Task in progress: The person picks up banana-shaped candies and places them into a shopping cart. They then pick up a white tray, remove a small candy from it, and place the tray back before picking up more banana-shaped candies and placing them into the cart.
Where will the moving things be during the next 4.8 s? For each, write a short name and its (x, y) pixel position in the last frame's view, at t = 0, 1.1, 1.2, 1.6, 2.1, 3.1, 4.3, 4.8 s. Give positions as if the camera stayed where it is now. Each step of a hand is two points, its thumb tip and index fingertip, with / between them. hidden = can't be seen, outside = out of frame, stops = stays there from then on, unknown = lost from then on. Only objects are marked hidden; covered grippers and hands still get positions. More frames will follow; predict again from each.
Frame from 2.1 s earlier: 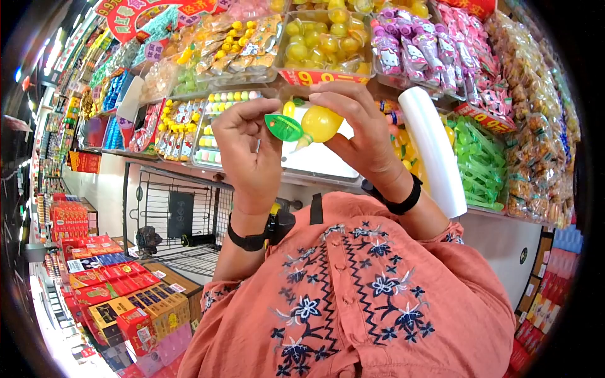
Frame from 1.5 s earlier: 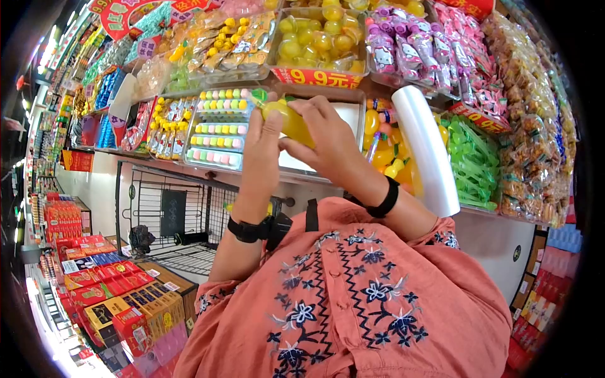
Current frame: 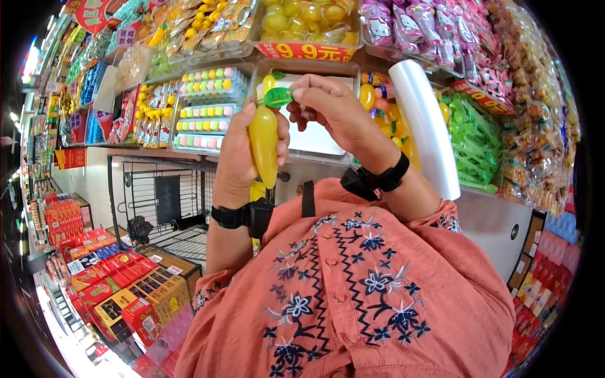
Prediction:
yellow banana-shaped candy with green leaf tag: (265, 144) (266, 146) (266, 146) (265, 144) (264, 143) (265, 141) (272, 128) (292, 98)
right hand: (299, 89)/(292, 96) (300, 93)/(291, 101) (300, 92)/(292, 101) (298, 91)/(292, 100) (296, 92)/(290, 102) (297, 89)/(290, 99) (297, 97)/(293, 101) (284, 96)/(293, 94)

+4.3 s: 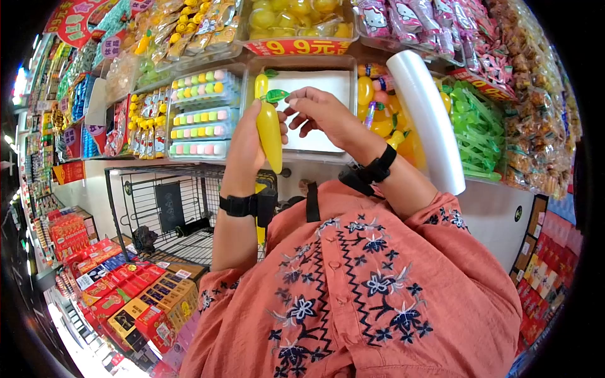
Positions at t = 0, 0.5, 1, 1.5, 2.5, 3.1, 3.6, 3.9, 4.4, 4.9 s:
yellow banana-shaped candy with green leaf tag: (269, 133) (288, 98) (290, 90) (275, 96) (275, 95) (274, 94) (275, 88) stops
left hand: (256, 101)/(274, 105) (274, 86)/(282, 84) (255, 111)/(258, 109) (250, 125)/(255, 122) (236, 152)/(244, 149) (228, 168)/(236, 166) (214, 195)/(219, 194) (246, 196)/(247, 198) (257, 186)/(241, 189) (247, 192)/(247, 194)
right hand: (293, 101)/(289, 104) (279, 97)/(288, 94) (277, 93)/(298, 83) (271, 98)/(282, 95) (274, 91)/(283, 99) (270, 92)/(279, 100) (237, 117)/(242, 118) (233, 185)/(238, 186) (249, 198)/(253, 199) (247, 195)/(251, 196)

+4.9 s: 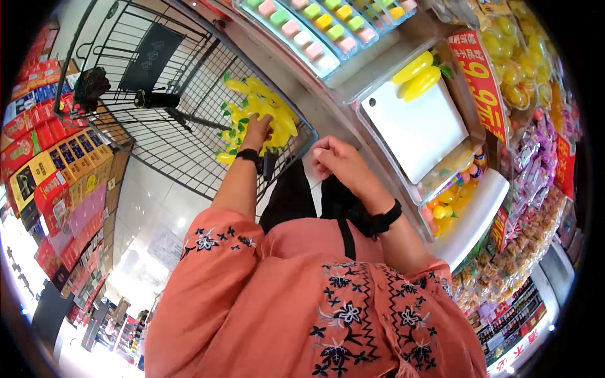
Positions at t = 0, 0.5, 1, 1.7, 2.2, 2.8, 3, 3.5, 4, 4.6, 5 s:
yellow banana-shaped candy with green leaf tag: (268, 125) (280, 157) (410, 198) (451, 204) (470, 213) (465, 216) (463, 217) (473, 191) (480, 175) (463, 140) (447, 113)
left hand: (272, 116)/(263, 114) (265, 175)/(289, 130) (415, 216)/(419, 150) (462, 224)/(469, 171) (486, 199)/(472, 209) (506, 163)/(491, 156) (504, 164)/(489, 159) (479, 181)/(458, 164) (474, 201)/(458, 182) (449, 162)/(437, 147) (433, 127)/(426, 109)
right hand: (316, 151)/(313, 152) (355, 131)/(327, 114) (483, 194)/(465, 182) (516, 214)/(507, 193) (501, 223)/(481, 187) (495, 217)/(478, 181) (495, 215)/(477, 182) (500, 185)/(488, 160) (504, 174)/(495, 146) (466, 145)/(457, 131) (453, 114)/(447, 107)

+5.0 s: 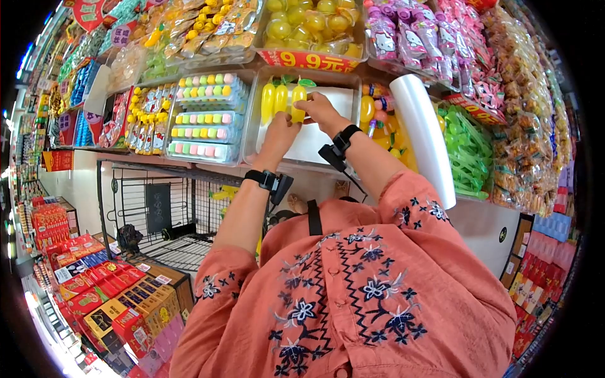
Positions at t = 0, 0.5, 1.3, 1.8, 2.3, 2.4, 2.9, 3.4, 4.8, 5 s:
yellow banana-shaped candy with green leaf tag: hidden hidden hidden hidden hidden hidden hidden (231, 195) (201, 181) (220, 170)
left hand: (298, 122)/(288, 117) (288, 121)/(277, 109) (289, 123)/(278, 109) (203, 162)/(207, 162) (231, 217)/(233, 219) (232, 215)/(232, 216) (226, 195)/(219, 190) (239, 191)/(236, 184) (191, 197)/(200, 183) (207, 185)/(220, 174)
right hand: (294, 103)/(299, 100) (289, 99)/(294, 97) (293, 100)/(300, 97) (280, 98)/(280, 104) (238, 169)/(240, 173) (228, 191)/(231, 194) (242, 208)/(245, 212) (245, 206)/(249, 210) (204, 183)/(206, 180) (221, 164)/(224, 164)

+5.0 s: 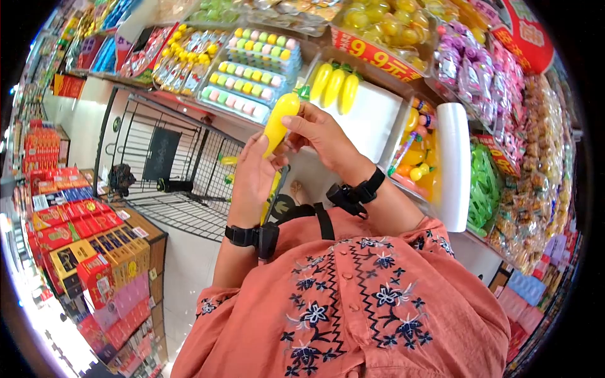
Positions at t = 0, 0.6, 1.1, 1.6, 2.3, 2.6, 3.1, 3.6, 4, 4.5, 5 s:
yellow banana-shaped candy with green leaf tag: (279, 123) (321, 119) (331, 118) (336, 116) (364, 110) (370, 102) (360, 98) stops
left hand: (258, 134)/(273, 128) (308, 126)/(316, 129) (322, 125)/(326, 128) (328, 123)/(334, 127) (364, 115)/(364, 120) (356, 100)/(346, 97) (353, 104)/(345, 92) (349, 104)/(345, 84) (348, 103)/(343, 83) (254, 134)/(257, 139) (257, 179)/(252, 179)
right hand: (287, 116)/(284, 119) (364, 92)/(351, 97) (366, 95)/(367, 99) (371, 97)/(367, 101) (368, 109)/(362, 109) (375, 95)/(369, 97) (360, 90)/(362, 92) (359, 93)/(367, 94) (357, 91)/(363, 95) (336, 113)/(336, 122) (275, 175)/(275, 177)

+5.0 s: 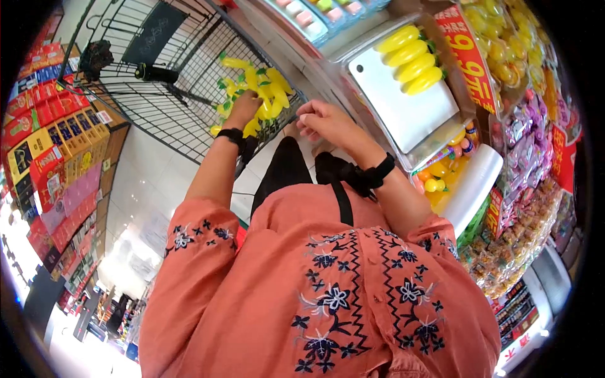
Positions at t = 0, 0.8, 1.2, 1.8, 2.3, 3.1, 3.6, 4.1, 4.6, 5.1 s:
yellow banana-shaped candy with green leaf tag: hidden (273, 100) (217, 73) (385, 103) (446, 124) (447, 140) (455, 160) (445, 135) (438, 131) (449, 111)
left hand: (262, 98)/(255, 96) (275, 86)/(271, 95) (213, 72)/(221, 72) (351, 102)/(362, 93) (412, 111)/(409, 101) (420, 120)/(417, 123) (441, 160)/(436, 148) (433, 175)/(430, 154) (436, 112)/(432, 111) (453, 110)/(445, 93)
right hand: (304, 116)/(299, 116) (306, 116)/(303, 118) (293, 105)/(291, 95) (417, 120)/(399, 107) (465, 139)/(448, 134) (471, 145)/(456, 129) (476, 145)/(466, 128) (475, 130)/(464, 118) (451, 140)/(438, 130) (448, 117)/(437, 116)

